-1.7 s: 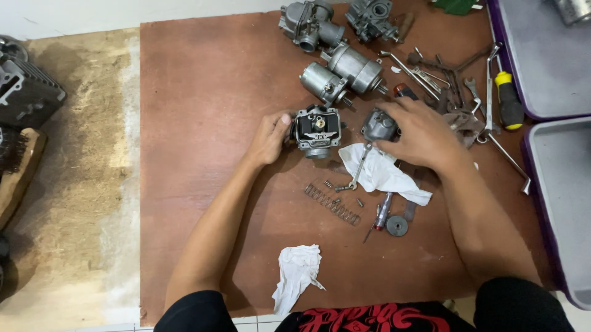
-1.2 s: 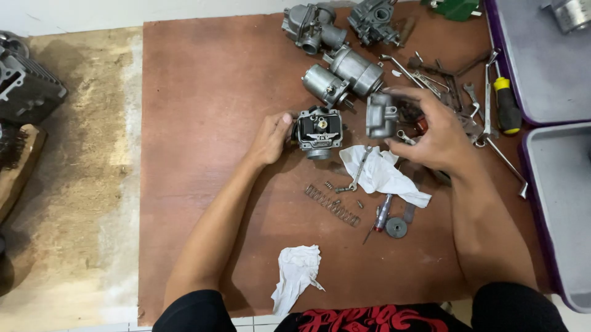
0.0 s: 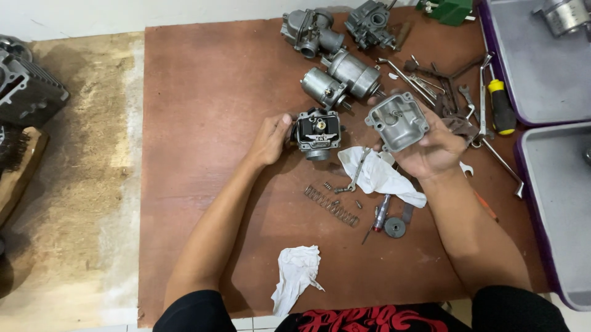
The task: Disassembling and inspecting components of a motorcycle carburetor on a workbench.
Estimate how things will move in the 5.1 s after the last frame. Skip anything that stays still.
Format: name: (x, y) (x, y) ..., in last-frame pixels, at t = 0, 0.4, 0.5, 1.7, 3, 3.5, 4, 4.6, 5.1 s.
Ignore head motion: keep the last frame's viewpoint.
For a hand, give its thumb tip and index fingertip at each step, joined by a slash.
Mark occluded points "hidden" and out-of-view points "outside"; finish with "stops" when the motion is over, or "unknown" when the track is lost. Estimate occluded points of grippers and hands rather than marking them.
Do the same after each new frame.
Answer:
carburetor body: (319, 134) (319, 133) (320, 132) (320, 132) (320, 130) (321, 131) (313, 141) (314, 147) (315, 148)
metal carburetor float bowl: (398, 122) (391, 124) (391, 123) (361, 162) (327, 186) (355, 174) (328, 124) (317, 129) (317, 129)
left hand: (289, 111)/(288, 137) (290, 114)/(289, 139) (290, 116)/(288, 138) (301, 126)/(305, 128) (300, 126)/(298, 137) (301, 125)/(297, 137) (298, 123)/(294, 139) stops
right hand: (421, 144)/(394, 88) (418, 133)/(390, 81) (412, 137)/(387, 83) (364, 171)/(344, 133) (328, 195)/(321, 144) (363, 191)/(342, 137) (338, 143)/(318, 95) (328, 149)/(305, 103) (328, 145)/(303, 99)

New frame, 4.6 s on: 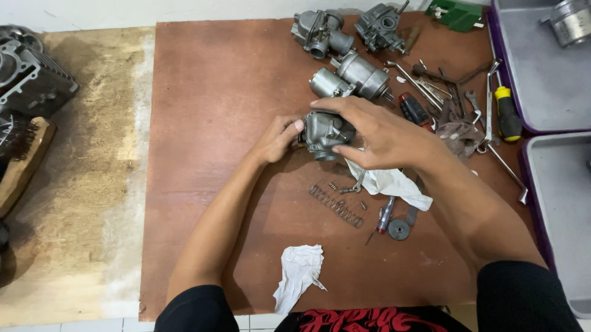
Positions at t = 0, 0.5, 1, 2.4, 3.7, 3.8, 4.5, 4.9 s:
carburetor body: (321, 148) (322, 149) (322, 150) (316, 151) (309, 150) (310, 150) (315, 144) (316, 145)
metal carburetor float bowl: (327, 130) (326, 129) (325, 130) (323, 132) (318, 138) (322, 141) (319, 123) (320, 124)
left hand: (307, 124)/(300, 141) (306, 124)/(299, 141) (307, 122)/(299, 142) (301, 118)/(301, 140) (292, 117)/(303, 117) (294, 120)/(301, 118) (302, 123)/(298, 137) (302, 123)/(299, 138)
right hand: (336, 150)/(315, 103) (336, 146)/(314, 100) (336, 147)/(312, 101) (338, 149)/(320, 119) (329, 161)/(325, 122) (336, 160)/(327, 126) (362, 143)/(335, 113) (368, 195)/(360, 191)

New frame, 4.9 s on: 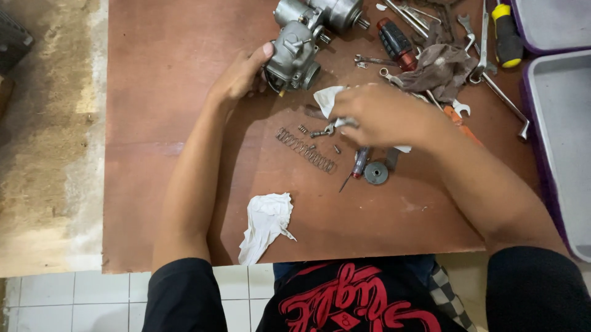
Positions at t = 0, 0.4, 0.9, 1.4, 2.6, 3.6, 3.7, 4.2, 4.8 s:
crumpled white tissue: (328, 98) (328, 98) (328, 98) (328, 98) (426, 72) (406, 96) stops
small silver combination wrench: (332, 125) (337, 124) (343, 122) (350, 120) (361, 99) (361, 99) hidden hidden hidden
small metal screw: hidden hidden hidden hidden (358, 155) (358, 155) (359, 154) (361, 148) (363, 141)
right hand: (348, 125)/(340, 121) (334, 139)/(332, 132) (339, 136)/(337, 127) (366, 115)/(349, 111) (456, 48)/(456, 30) (376, 142)/(368, 143) (374, 150)/(365, 148) (382, 134)/(365, 138) (369, 148)/(369, 143)

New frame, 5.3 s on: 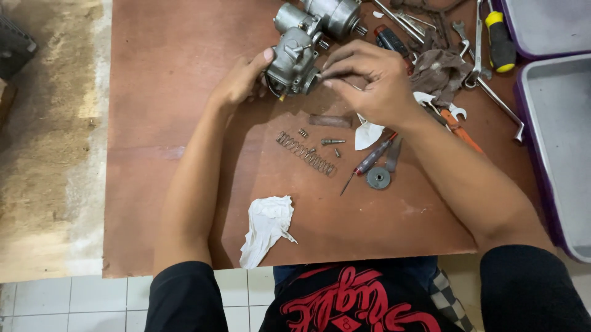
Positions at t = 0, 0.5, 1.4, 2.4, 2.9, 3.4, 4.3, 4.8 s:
small metal screw: (319, 76) (303, 63) (311, 50) (306, 50) (305, 50) (306, 53) (307, 53) hidden
right hand: (327, 83)/(325, 77) (309, 69)/(309, 63) (316, 59)/(314, 54) (309, 58)/(308, 56) (310, 56)/(309, 57) (311, 63)/(309, 53) (312, 58)/(311, 55) (313, 63)/(313, 51)

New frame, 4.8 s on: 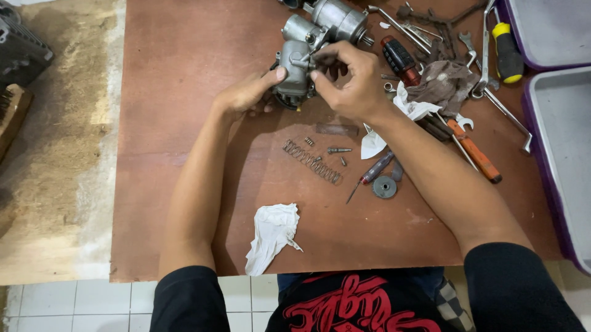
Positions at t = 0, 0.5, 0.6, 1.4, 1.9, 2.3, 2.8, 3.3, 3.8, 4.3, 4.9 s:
left hand: (280, 68)/(286, 93) (281, 68)/(286, 92) (281, 68)/(286, 94) (280, 69)/(284, 96) (281, 69)/(286, 96) (282, 69)/(286, 98) (282, 69)/(286, 96) (282, 68)/(286, 96) (280, 67)/(288, 93) (282, 68)/(285, 99) (286, 72)/(280, 78)
right hand: (317, 72)/(316, 60) (316, 71)/(316, 62) (318, 69)/(315, 67) (315, 70)/(314, 64) (315, 71)/(315, 64) (314, 71)/(315, 63) (315, 71)/(315, 64) (315, 70)/(316, 65) (314, 70)/(316, 64) (315, 68)/(314, 62) (344, 124)/(343, 119)

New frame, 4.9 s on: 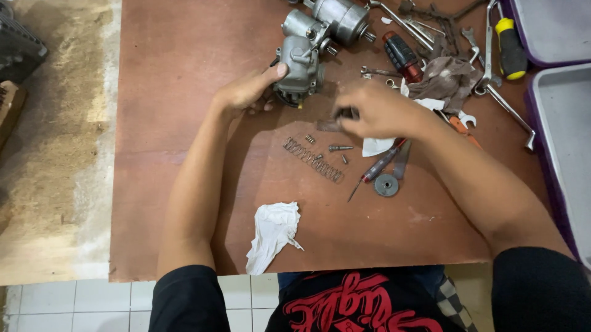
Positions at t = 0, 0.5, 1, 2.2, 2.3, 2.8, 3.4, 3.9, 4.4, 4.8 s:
carburetor body: (295, 89) (296, 89) (296, 91) (296, 92) (297, 92) (297, 93) (297, 93) (302, 94) (301, 103) (302, 100)
metal carburetor float bowl: (298, 61) (299, 60) (299, 62) (299, 63) (300, 63) (300, 64) (300, 65) (304, 69) (302, 79) (305, 75)
small metal screw: (344, 159) (343, 157) (317, 83) hidden hidden hidden hidden hidden hidden hidden
small metal screw: (319, 157) (319, 157) (319, 157) (319, 157) (319, 157) (327, 141) (335, 96) (338, 104) (328, 124) (333, 118)
left hand: (285, 68)/(279, 74) (285, 67)/(277, 70) (282, 65)/(287, 92) (282, 65)/(289, 91) (282, 65)/(288, 93) (283, 66)/(289, 96) (281, 67)/(287, 96) (277, 56)/(277, 104) (275, 53)/(287, 101) (275, 51)/(290, 94)
right hand: (344, 120)/(343, 115) (348, 158)/(343, 155) (322, 86)/(321, 77) (328, 155)/(322, 152) (328, 158)/(319, 154) (333, 144)/(336, 141) (345, 100)/(325, 64) (347, 109)/(329, 89) (341, 125)/(320, 109) (343, 122)/(323, 106)

